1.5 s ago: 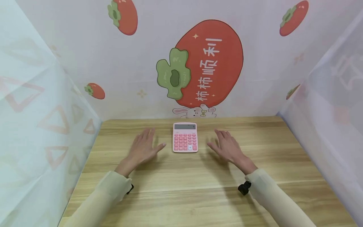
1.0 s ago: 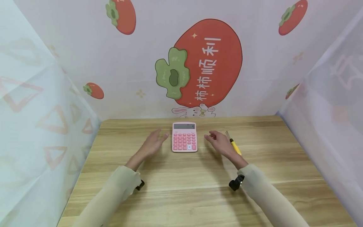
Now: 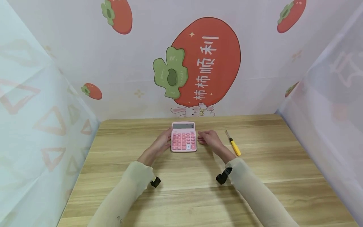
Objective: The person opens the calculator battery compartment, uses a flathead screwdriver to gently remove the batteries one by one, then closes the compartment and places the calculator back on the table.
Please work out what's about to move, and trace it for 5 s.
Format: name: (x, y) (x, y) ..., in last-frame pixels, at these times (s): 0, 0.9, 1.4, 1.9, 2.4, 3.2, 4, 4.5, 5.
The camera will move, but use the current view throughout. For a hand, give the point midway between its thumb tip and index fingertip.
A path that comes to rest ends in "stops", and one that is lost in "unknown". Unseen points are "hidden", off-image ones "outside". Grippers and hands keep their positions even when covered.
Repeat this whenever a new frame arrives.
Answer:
left hand: (169, 129) (170, 130) (170, 129) (172, 129) (180, 130) (180, 131) (181, 127) (181, 130) (180, 135)
right hand: (196, 133) (191, 135) (193, 134) (189, 133) (185, 131) (182, 130) (179, 132) (179, 135) (182, 137)

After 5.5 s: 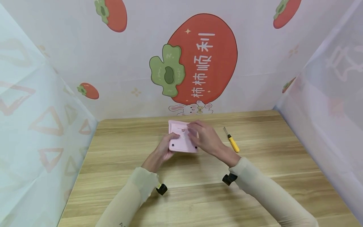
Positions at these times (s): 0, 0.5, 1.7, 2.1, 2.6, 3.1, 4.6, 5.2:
pink calculator: (182, 137) (184, 139) (185, 141) (186, 141) (186, 142) (187, 143) (188, 145) (189, 145)
left hand: (178, 134) (181, 135) (182, 137) (183, 138) (183, 140) stops
right hand: (185, 131) (185, 132) (184, 133) (183, 134) (182, 134) (183, 136) (185, 138) (188, 138)

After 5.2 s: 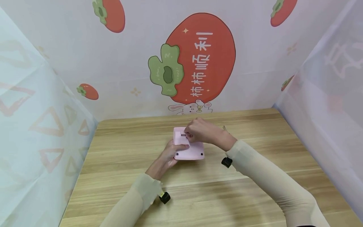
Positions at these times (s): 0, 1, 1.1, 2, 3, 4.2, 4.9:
pink calculator: (189, 144) (189, 144) (189, 144) (188, 144) (186, 143) (180, 143) (180, 144)
pink battery cover: (184, 132) (183, 131) (183, 130) (184, 129) (184, 127) (204, 122) (225, 121)
left hand: (185, 141) (185, 141) (185, 141) (185, 141) (182, 139) (175, 140) (175, 140)
right hand: (187, 137) (186, 136) (186, 136) (183, 134) (183, 130) (200, 125) (222, 124)

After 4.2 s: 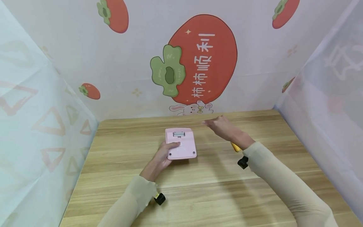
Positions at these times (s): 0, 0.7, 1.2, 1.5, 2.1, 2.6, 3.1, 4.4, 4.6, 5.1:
pink battery cover: (205, 122) (226, 122) (235, 122) (240, 122) (247, 124) (249, 127) (248, 130) stops
right hand: (201, 125) (223, 125) (234, 124) (238, 124) (246, 126) (249, 130) stops

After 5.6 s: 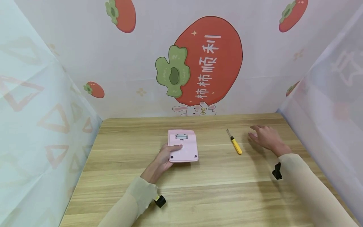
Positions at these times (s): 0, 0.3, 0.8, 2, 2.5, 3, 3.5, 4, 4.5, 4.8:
pink calculator: (183, 146) (183, 146) (183, 146) (182, 146) (183, 146) (181, 146) (178, 145) stops
yellow-handled screwdriver: (234, 142) (234, 142) (234, 142) (234, 142) (234, 141) (235, 140) (233, 138) (226, 139) (218, 141) (213, 144)
right hand: (248, 131) (245, 131) (238, 135) (232, 143) (235, 144) (237, 144) (231, 142) (223, 142) (215, 144) (209, 147)

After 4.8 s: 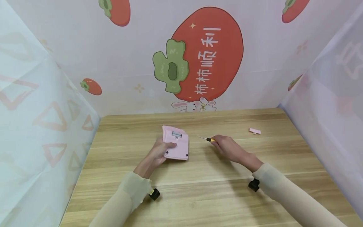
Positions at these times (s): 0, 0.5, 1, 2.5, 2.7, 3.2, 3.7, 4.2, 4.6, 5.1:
yellow-handled screwdriver: (213, 141) (205, 145) (196, 145) (189, 149) stops
small gray battery: (177, 134) (178, 134) (181, 135) (179, 135) (180, 135) (179, 134) (177, 134) (179, 134) (128, 155) (128, 155)
right hand: (209, 144) (202, 149) (192, 148) (186, 151) stops

